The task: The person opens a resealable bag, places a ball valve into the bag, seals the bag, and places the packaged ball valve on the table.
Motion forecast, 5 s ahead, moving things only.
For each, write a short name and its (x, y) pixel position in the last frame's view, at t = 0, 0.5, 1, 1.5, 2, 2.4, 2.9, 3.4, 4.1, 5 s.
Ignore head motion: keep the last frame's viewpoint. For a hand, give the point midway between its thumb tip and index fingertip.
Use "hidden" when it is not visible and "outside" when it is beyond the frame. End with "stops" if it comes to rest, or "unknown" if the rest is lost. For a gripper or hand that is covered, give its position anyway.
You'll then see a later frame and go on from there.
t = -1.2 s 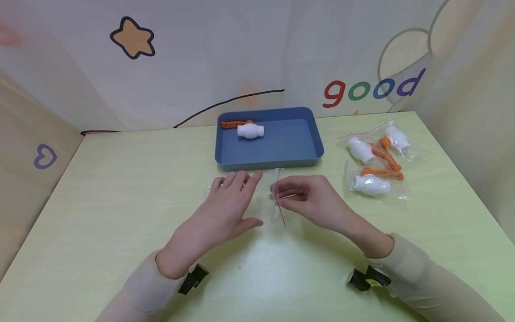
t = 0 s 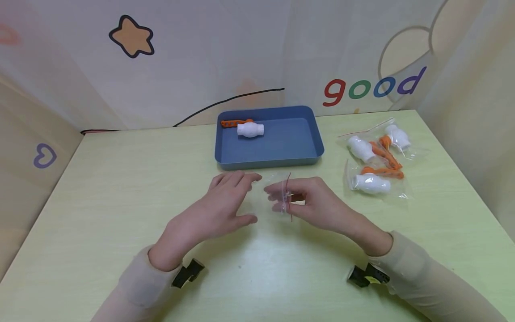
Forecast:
left hand: (260, 196) (254, 198) (263, 195) (260, 188) (257, 185) (255, 187) (253, 189) stops
right hand: (272, 199) (270, 200) (269, 197) (280, 191) (287, 165) (279, 153) (268, 146) (263, 139) (258, 138) (255, 144)

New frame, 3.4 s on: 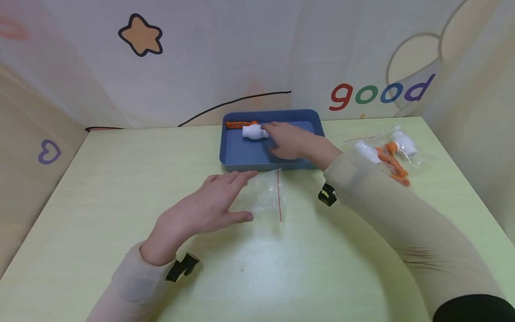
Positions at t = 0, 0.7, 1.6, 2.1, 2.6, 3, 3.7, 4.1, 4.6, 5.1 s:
clear resealable bag with red strip: (259, 195) (259, 198) (259, 198) (259, 198) (259, 197) (255, 194) (249, 185) (243, 180) (245, 178) (254, 182)
white ball valve with orange handle: (254, 131) (254, 132) (252, 137) (258, 140) (265, 134) (270, 134) (292, 144) (302, 156) (302, 167) (291, 176)
right hand: (268, 141) (263, 140) (260, 146) (268, 143) (272, 136) (280, 135) (304, 145) (313, 156) (312, 166) (303, 175)

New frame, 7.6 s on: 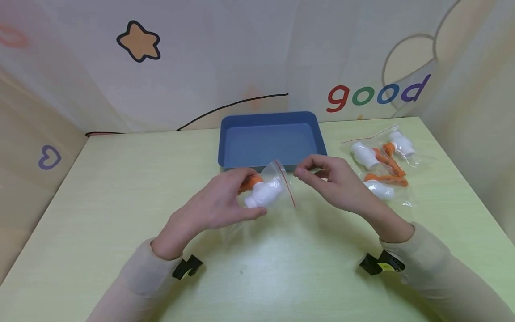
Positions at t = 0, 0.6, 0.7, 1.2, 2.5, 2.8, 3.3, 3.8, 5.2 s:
clear resealable bag with red strip: (265, 191) (262, 181) (262, 180) (264, 177) (272, 186) stops
white ball valve with orange handle: (262, 192) (259, 183) (260, 181) (262, 180) (276, 192) (281, 192) (282, 195) (281, 195) (276, 197)
left hand: (265, 196) (263, 186) (263, 185) (266, 182) (256, 173) (258, 175) (255, 173) (253, 175) (258, 174)
right hand: (295, 177) (284, 193) (284, 191) (287, 182) (297, 173) (299, 175) stops

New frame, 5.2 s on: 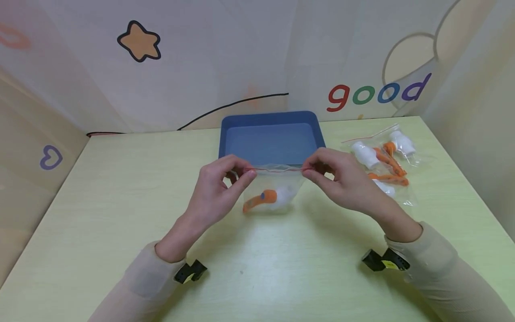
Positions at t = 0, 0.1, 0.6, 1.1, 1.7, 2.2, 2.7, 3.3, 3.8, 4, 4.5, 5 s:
left hand: (258, 173) (259, 174) (265, 176) (266, 175) (266, 175) (268, 175) (273, 176) (272, 177) (275, 178) stops
right hand: (303, 175) (304, 175) (303, 175) (303, 174) (296, 177) (298, 179) (297, 180) (291, 178) (288, 181) (289, 181) (287, 182) (284, 181)

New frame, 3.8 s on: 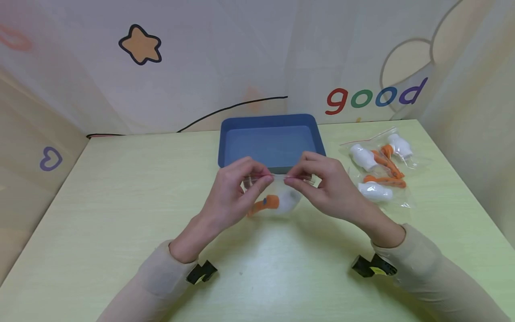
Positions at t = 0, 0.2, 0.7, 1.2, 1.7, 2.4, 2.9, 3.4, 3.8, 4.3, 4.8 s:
clear resealable bag with red strip: (275, 194) (277, 195) (276, 197) (274, 197) (274, 199) (271, 195) (275, 196) (272, 193) (270, 188) (274, 185) (275, 183)
white ball valve with orange handle: (280, 201) (281, 202) (280, 204) (278, 204) (276, 207) (276, 202) (281, 202) (277, 198) (274, 191) stops
left hand: (274, 179) (274, 179) (276, 181) (275, 181) (275, 182) (267, 180) (276, 182) (276, 176) (273, 170) stops
right hand: (287, 182) (287, 183) (286, 183) (283, 183) (283, 184) (293, 181) (294, 180) (294, 174) (286, 186) (274, 188) (274, 185)

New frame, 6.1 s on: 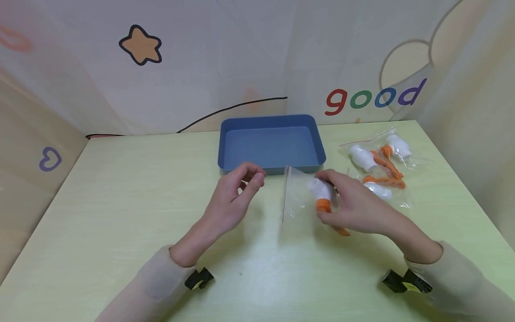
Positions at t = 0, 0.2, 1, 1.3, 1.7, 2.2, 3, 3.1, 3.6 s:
clear resealable bag with red strip: (310, 199) (319, 207) (362, 231) (377, 235) (386, 239) (391, 230) (389, 215) (390, 214) hidden
white ball valve with orange handle: (323, 197) (331, 202) (372, 221) (386, 224) (395, 228) (402, 219) (400, 203) (400, 202) hidden
left hand: (267, 176) (267, 178) (266, 189) (267, 194) (266, 196) stops
right hand: (314, 194) (323, 199) (359, 218) (373, 221) (384, 226) (388, 216) (387, 201) (387, 199) unknown

